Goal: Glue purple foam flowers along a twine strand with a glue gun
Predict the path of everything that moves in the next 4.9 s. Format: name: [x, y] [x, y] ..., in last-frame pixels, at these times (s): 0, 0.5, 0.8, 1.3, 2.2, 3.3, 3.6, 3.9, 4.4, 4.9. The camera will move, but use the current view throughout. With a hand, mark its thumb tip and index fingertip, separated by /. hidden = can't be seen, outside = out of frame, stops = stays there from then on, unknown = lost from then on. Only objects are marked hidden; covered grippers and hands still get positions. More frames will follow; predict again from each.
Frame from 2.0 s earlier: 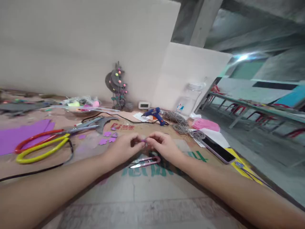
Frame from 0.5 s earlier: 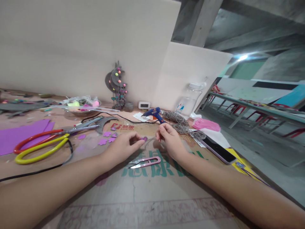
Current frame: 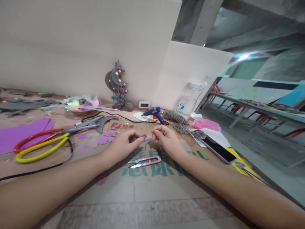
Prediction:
left hand: [145, 137]/[141, 143] [145, 138]/[142, 143] [145, 138]/[142, 143] [145, 139]/[142, 143] [145, 144]/[146, 140] [142, 137]/[142, 138] [143, 140]/[146, 140] [141, 142]/[143, 142] [139, 134]/[137, 141] [146, 141]/[142, 147]
right hand: [154, 130]/[153, 133] [151, 133]/[153, 135] [151, 133]/[151, 136] [151, 135]/[149, 137] [146, 139]/[150, 144] [147, 138]/[151, 144] [147, 138]/[151, 144] [145, 141]/[148, 146] [148, 137]/[151, 143] [148, 137]/[150, 142]

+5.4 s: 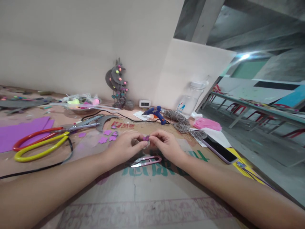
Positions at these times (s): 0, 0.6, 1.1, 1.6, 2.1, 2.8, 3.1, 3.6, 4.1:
left hand: [147, 142]/[145, 146] [143, 143]/[140, 146] [143, 143]/[140, 146] [143, 141]/[141, 145] [144, 143]/[141, 146] [144, 137]/[145, 141] [144, 141]/[143, 144] [144, 137]/[145, 140] [142, 137]/[141, 142]

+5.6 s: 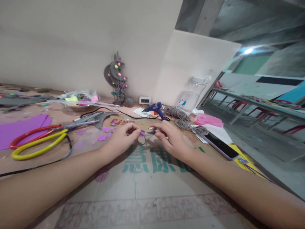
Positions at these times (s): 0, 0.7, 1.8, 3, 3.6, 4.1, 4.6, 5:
pink thread snips: [157, 132] [157, 134] [159, 130] [145, 164] stops
left hand: [141, 130]/[140, 135] [141, 130]/[139, 135] [141, 130]/[139, 136] [147, 136]/[144, 141] [145, 134]/[143, 140] [144, 134]/[142, 139] [143, 133]/[142, 138] [143, 132]/[142, 138]
right hand: [156, 133]/[151, 127] [153, 135]/[149, 128] [156, 130]/[152, 125] [151, 133]/[149, 136] [149, 134]/[144, 132] [151, 131]/[148, 132] [164, 117]/[165, 110] [153, 114]/[157, 111]

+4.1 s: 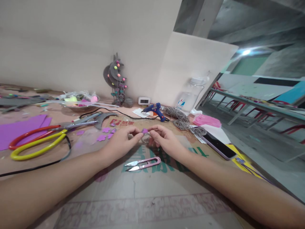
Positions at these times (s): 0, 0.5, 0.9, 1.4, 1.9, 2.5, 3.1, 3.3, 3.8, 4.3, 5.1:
blue glue gun: [155, 109] [155, 109] [153, 108] [168, 106] [166, 134] [165, 135] [165, 135] [165, 135] [166, 136] [166, 136] [160, 105]
right hand: [150, 131]/[147, 132] [163, 118]/[164, 110] [152, 114]/[156, 112] [162, 114]/[162, 113] [161, 141]/[161, 137] [161, 141]/[163, 139] [161, 142]/[164, 141] [161, 141]/[163, 140] [162, 141]/[163, 139] [161, 142]/[163, 140] [157, 110]/[158, 111]

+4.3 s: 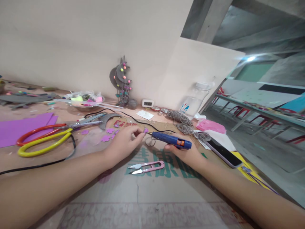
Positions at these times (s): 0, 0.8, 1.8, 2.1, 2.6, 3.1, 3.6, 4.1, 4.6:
twine strand with purple foam flower: [146, 131] [146, 130] [146, 131] [146, 131] [148, 134] [150, 137] [148, 138] stops
blue glue gun: [171, 140] [165, 109] [158, 112] stops
left hand: [144, 134]/[143, 139] [144, 132]/[143, 137] [145, 133]/[143, 139] [145, 134]/[142, 140] [146, 137]/[144, 143] [148, 139]/[145, 145] [148, 143]/[146, 144] [147, 143]/[145, 145] [146, 134]/[145, 142]
right hand: [165, 145]/[166, 143] [162, 114]/[163, 114] [151, 134]/[157, 131] [151, 136]/[151, 130] [154, 133]/[153, 135] [152, 134]/[152, 137] [151, 136]/[152, 140] stops

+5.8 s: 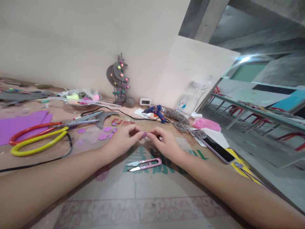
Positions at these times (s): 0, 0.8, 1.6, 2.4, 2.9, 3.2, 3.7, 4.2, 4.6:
twine strand with purple foam flower: [145, 135] [145, 132] [144, 129] [143, 127] [140, 126] stops
blue glue gun: [156, 111] [156, 111] [156, 111] [166, 113] [169, 130] [168, 129] [168, 132] [165, 137] [165, 136]
left hand: [144, 133]/[142, 137] [143, 131]/[142, 135] [143, 129]/[141, 135] [141, 127]/[140, 132] [140, 126]/[137, 130] [140, 123]/[137, 127] [139, 123]/[137, 128] stops
right hand: [148, 134]/[149, 138] [148, 134]/[148, 140] [162, 120]/[163, 112] [164, 120]/[162, 119] [163, 135]/[163, 132] [162, 134]/[162, 132] [162, 138]/[163, 137] [159, 143]/[160, 140] [159, 142]/[159, 137]

